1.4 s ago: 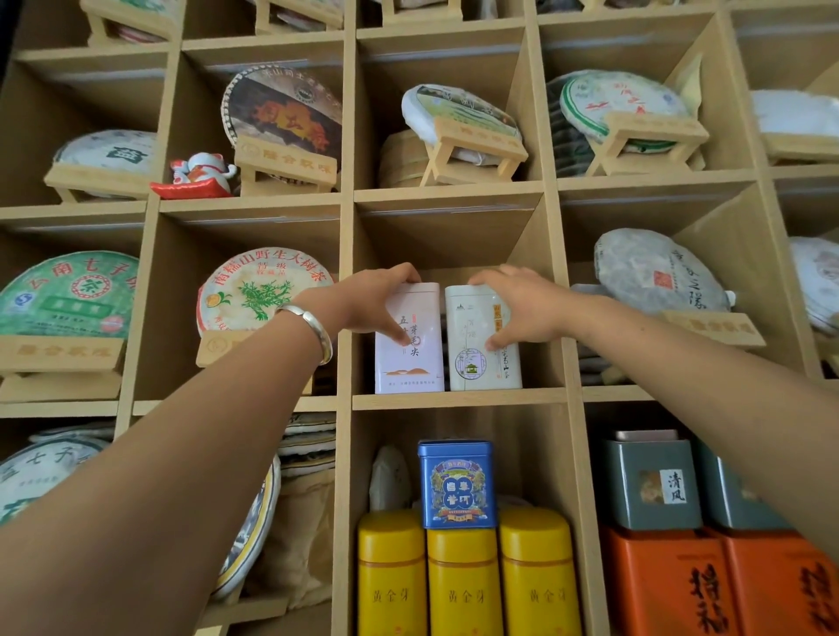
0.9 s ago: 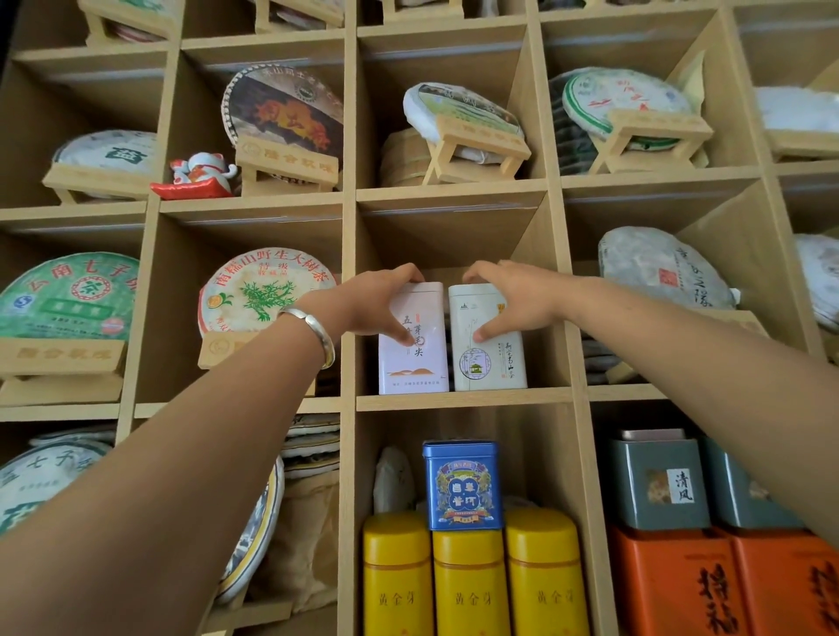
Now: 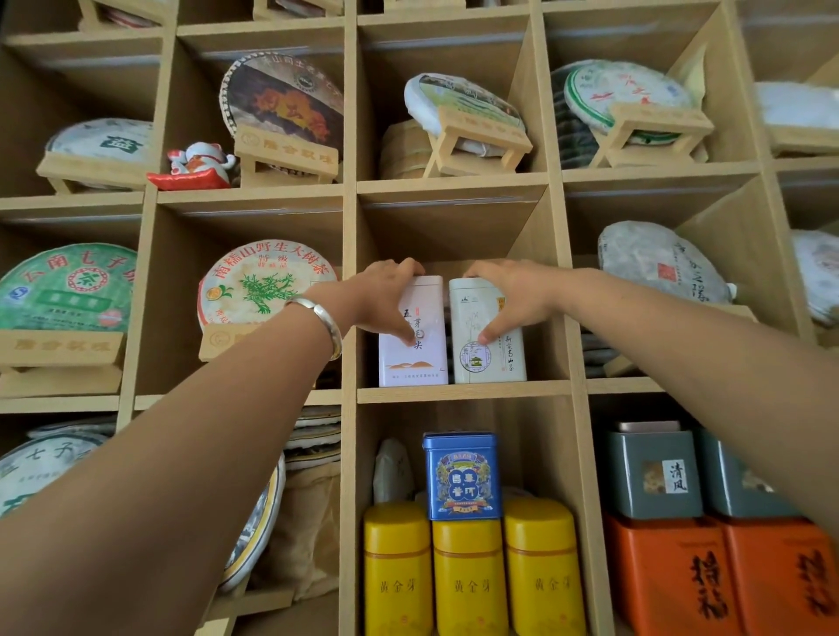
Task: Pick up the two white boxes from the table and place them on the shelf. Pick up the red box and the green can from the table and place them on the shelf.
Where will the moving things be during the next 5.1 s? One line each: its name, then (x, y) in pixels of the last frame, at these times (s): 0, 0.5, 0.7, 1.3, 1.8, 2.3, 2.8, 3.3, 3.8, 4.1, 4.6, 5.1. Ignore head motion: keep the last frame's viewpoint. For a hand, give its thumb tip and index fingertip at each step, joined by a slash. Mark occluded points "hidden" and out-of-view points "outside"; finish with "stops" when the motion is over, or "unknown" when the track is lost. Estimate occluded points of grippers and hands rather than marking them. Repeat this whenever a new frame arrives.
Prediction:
left hand: (417, 341)/(422, 270) (498, 340)/(496, 286) (651, 393)/(645, 333) unknown
right hand: (478, 341)/(463, 277) (583, 325)/(575, 256) outside/(838, 291) unknown

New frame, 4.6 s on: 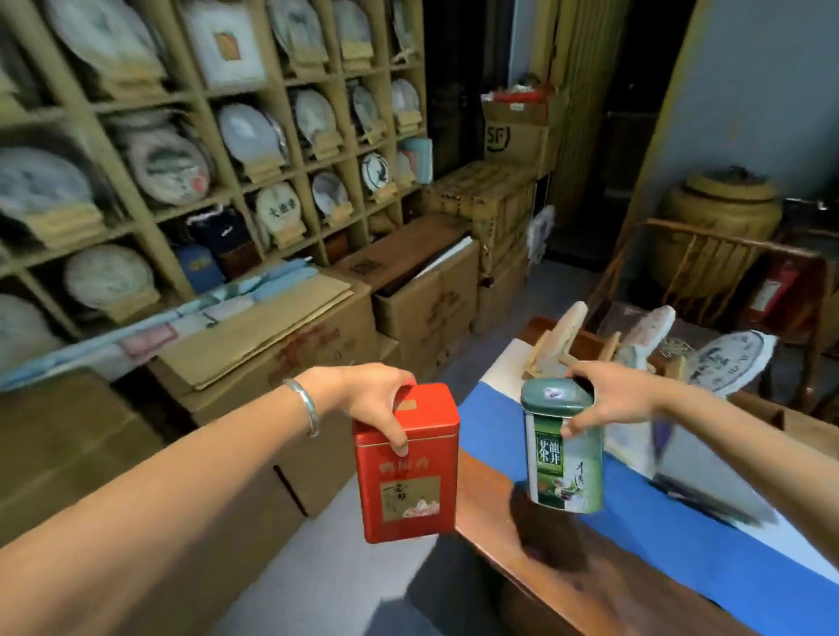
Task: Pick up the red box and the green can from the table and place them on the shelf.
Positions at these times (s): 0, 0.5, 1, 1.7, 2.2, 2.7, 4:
red tea box: (408, 464) outside outside outside outside outside outside
green tea can: (562, 446) (157, 381) outside outside outside outside outside
left hand: (406, 454)/(412, 406) outside outside outside outside outside outside
right hand: (561, 432)/(565, 393) (105, 377)/(139, 293) outside outside outside outside outside

